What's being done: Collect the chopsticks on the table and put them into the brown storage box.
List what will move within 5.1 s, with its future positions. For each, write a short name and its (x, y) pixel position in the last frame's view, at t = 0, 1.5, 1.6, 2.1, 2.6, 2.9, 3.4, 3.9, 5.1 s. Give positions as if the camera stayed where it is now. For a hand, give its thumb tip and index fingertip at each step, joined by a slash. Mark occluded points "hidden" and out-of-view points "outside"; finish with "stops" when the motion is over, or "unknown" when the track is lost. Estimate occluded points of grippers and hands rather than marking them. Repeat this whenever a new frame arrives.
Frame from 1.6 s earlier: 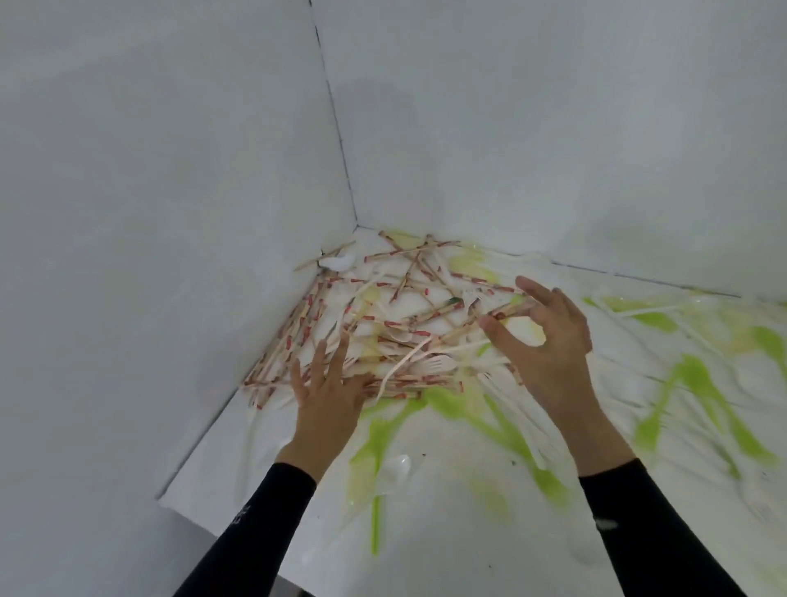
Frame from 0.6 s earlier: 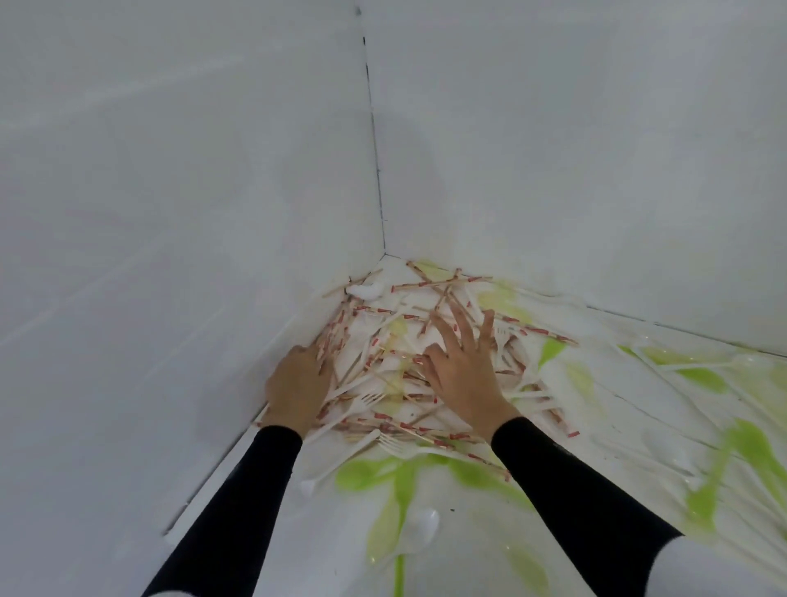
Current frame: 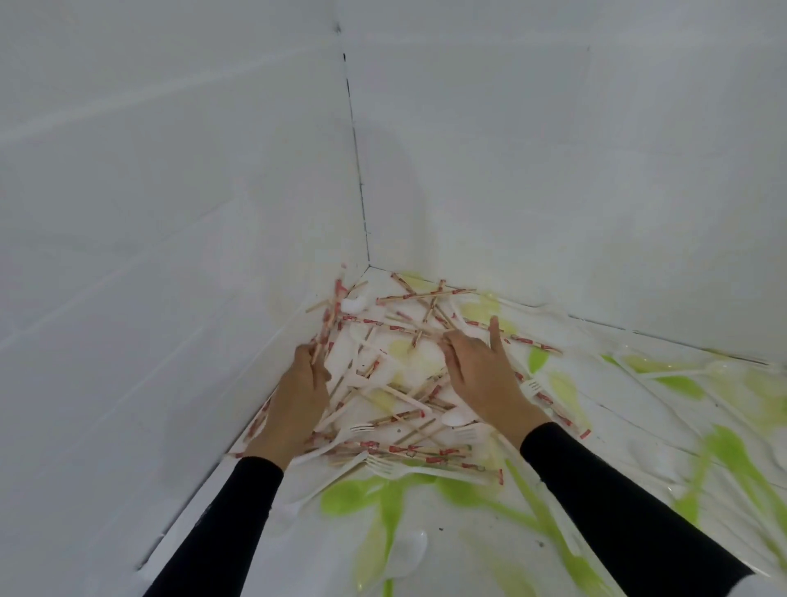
bunch of wrapped chopsticks: (327, 330) (170, 386) (171, 379) (195, 357) (334, 271) (364, 268) (378, 261) (377, 289) (435, 278)
bunch of wrapped chopsticks: hidden hidden hidden hidden (434, 287) (472, 281) (468, 293) (518, 261) (515, 313)
left hand: (320, 360)/(322, 358) (200, 398)/(213, 384) (196, 392)/(211, 377) (218, 375)/(230, 363) (345, 282)/(329, 293) (349, 280)/(349, 273) (369, 269)/(360, 276) (399, 290)/(396, 321) (433, 298)/(427, 307)
right hand: (449, 342)/(446, 344) (279, 413)/(248, 404) (275, 419)/(258, 407) (321, 421)/(308, 424) (378, 338)/(363, 333) (444, 309)/(432, 297) (451, 305)/(449, 294) (493, 262)/(497, 295) (526, 325)/(530, 322)

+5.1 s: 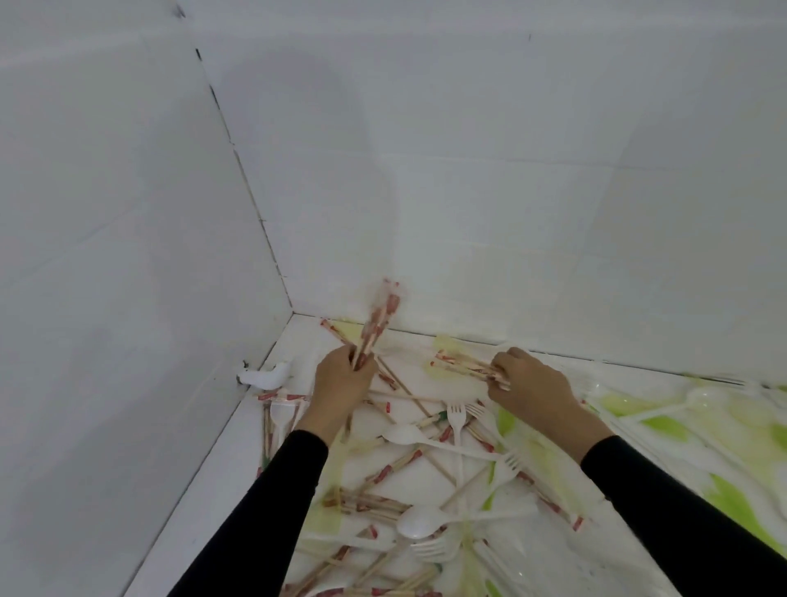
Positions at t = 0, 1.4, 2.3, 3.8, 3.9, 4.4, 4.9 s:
bunch of wrapped chopsticks: (371, 332) (366, 328) (321, 279) (436, 359) (450, 375) (477, 408) (345, 408)
bunch of wrapped chopsticks: (473, 368) (481, 355) (507, 303) (508, 404) (514, 408) (601, 448) (516, 450)
left hand: (372, 358)/(365, 372) (352, 341)/(345, 348) (346, 294)/(345, 295) (441, 389)/(422, 396) (448, 406)/(433, 408) (468, 448)/(454, 436) (363, 424)/(361, 424)
right hand: (488, 377)/(492, 372) (488, 367)/(480, 361) (478, 288)/(472, 311) (486, 420)/(512, 433) (492, 429)/(521, 435) (587, 462)/(601, 472) (529, 466)/(531, 466)

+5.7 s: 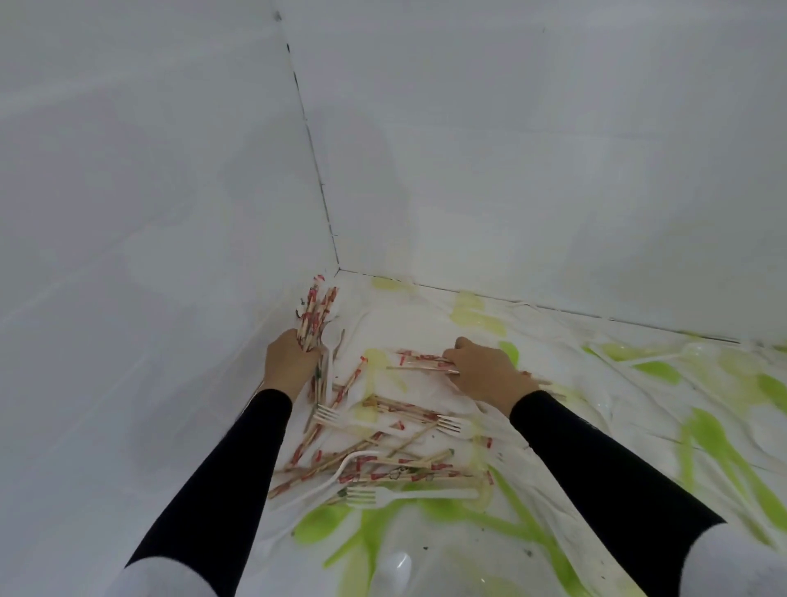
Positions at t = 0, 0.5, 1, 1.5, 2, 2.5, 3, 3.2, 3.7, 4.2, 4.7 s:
bunch of wrapped chopsticks: (312, 322) (320, 335) (297, 333) (352, 351) (233, 308) (297, 347) (548, 391) outside hidden hidden hidden
bunch of wrapped chopsticks: (437, 363) (460, 334) (444, 312) (463, 413) (493, 335) (486, 354) outside outside hidden hidden hidden
left hand: (318, 346)/(313, 350) (332, 354)/(314, 370) (313, 358)/(300, 367) (353, 380)/(346, 380) (269, 310)/(266, 310) (319, 363)/(311, 357) (598, 422)/(586, 421) outside unknown
right hand: (448, 368)/(446, 357) (463, 344)/(468, 340) (442, 326)/(448, 325) (446, 416)/(437, 416) (483, 341)/(486, 342) (468, 359)/(466, 364) outside outside unknown

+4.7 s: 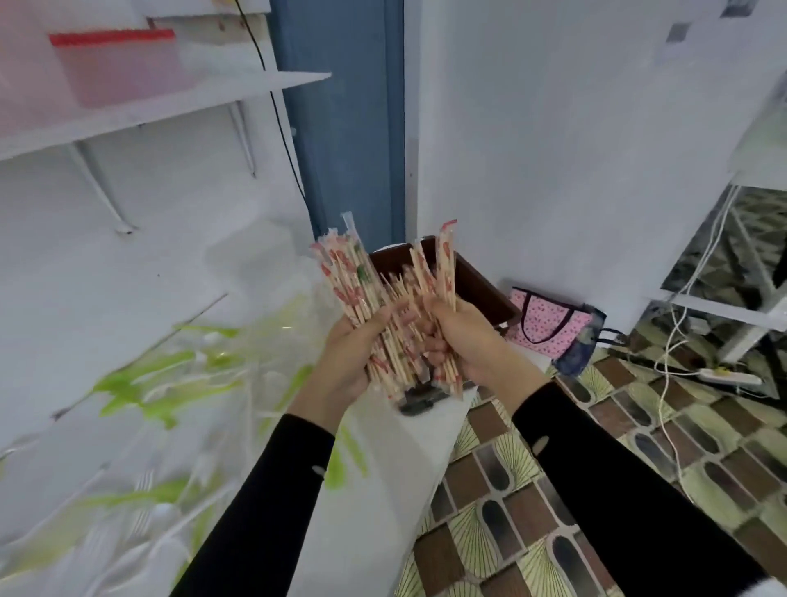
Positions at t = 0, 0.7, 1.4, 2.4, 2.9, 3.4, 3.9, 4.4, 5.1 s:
bunch of wrapped chopsticks: (366, 314) (410, 292) hidden hidden hidden hidden hidden hidden hidden
left hand: (388, 313)/(399, 304) (416, 279)/(404, 262) (423, 305)/(410, 303) (427, 304)/(414, 306) (407, 312)/(406, 313) outside unknown
right hand: (426, 296)/(414, 305) (434, 279)/(431, 275) (422, 262)/(417, 268) (423, 286)/(417, 290) (402, 292)/(397, 302) outside unknown

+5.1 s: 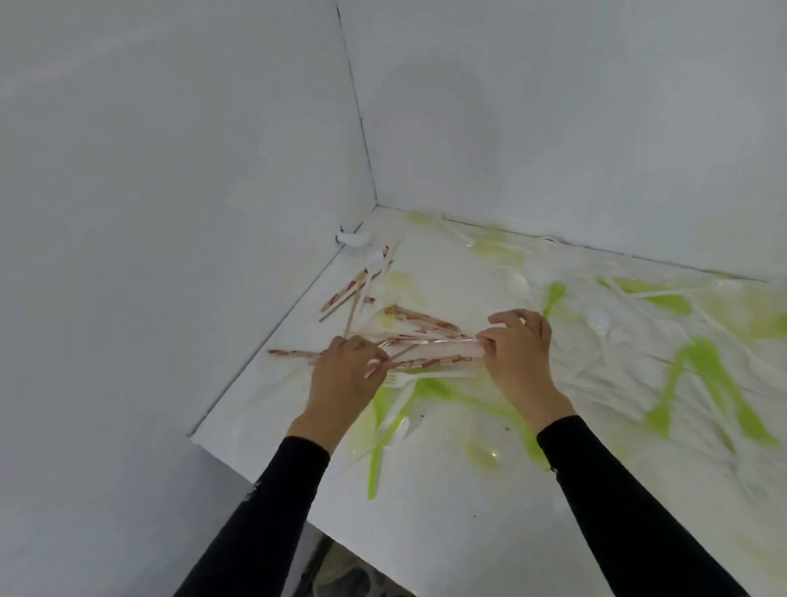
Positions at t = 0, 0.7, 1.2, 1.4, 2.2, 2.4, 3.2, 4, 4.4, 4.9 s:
bunch of wrapped chopsticks: (314, 356) (323, 247) (372, 259) (374, 264) (295, 232) (327, 297) (344, 299) (434, 289) (428, 312) (401, 307)
bunch of wrapped chopsticks: (449, 341) (437, 272) (433, 325) (439, 333) (401, 266) (413, 326) (441, 301) (435, 361) (428, 356) (456, 341)
left hand: (387, 367)/(385, 366) (323, 269)/(323, 276) (356, 280)/(350, 287) (360, 287)/(354, 291) (312, 238)/(311, 264) (330, 304)/(332, 316) (333, 314)/(333, 323) (411, 302)/(403, 303) (410, 310)/(418, 308) (383, 309)/(387, 305)
right hand: (489, 343)/(480, 347) (445, 288)/(442, 263) (433, 337)/(432, 329) (448, 352)/(440, 334) (402, 280)/(412, 300) (400, 330)/(406, 326) (453, 315)/(453, 306) (434, 360)/(437, 350) (422, 352)/(417, 340) (460, 344)/(463, 325)

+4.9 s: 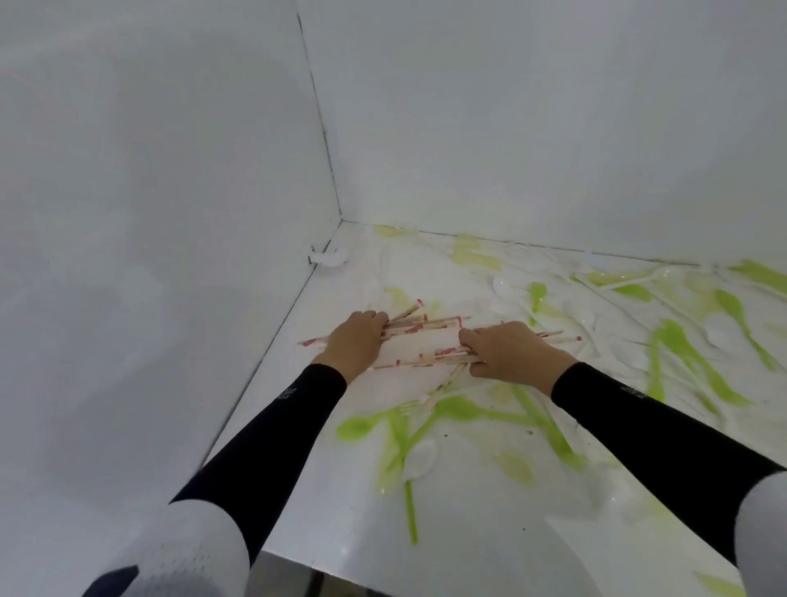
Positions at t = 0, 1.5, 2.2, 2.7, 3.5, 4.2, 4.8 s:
bunch of wrapped chopsticks: (396, 327) (506, 380) (626, 298) (771, 374) outside hidden hidden
bunch of wrapped chopsticks: (461, 354) (614, 392) outside outside outside hidden hidden
left hand: (378, 332)/(380, 327) (546, 387)/(529, 369) (647, 280)/(660, 299) (774, 401)/outside outside unknown
right hand: (467, 357)/(464, 338) (573, 366)/(568, 374) (779, 309)/(747, 321) outside outside unknown

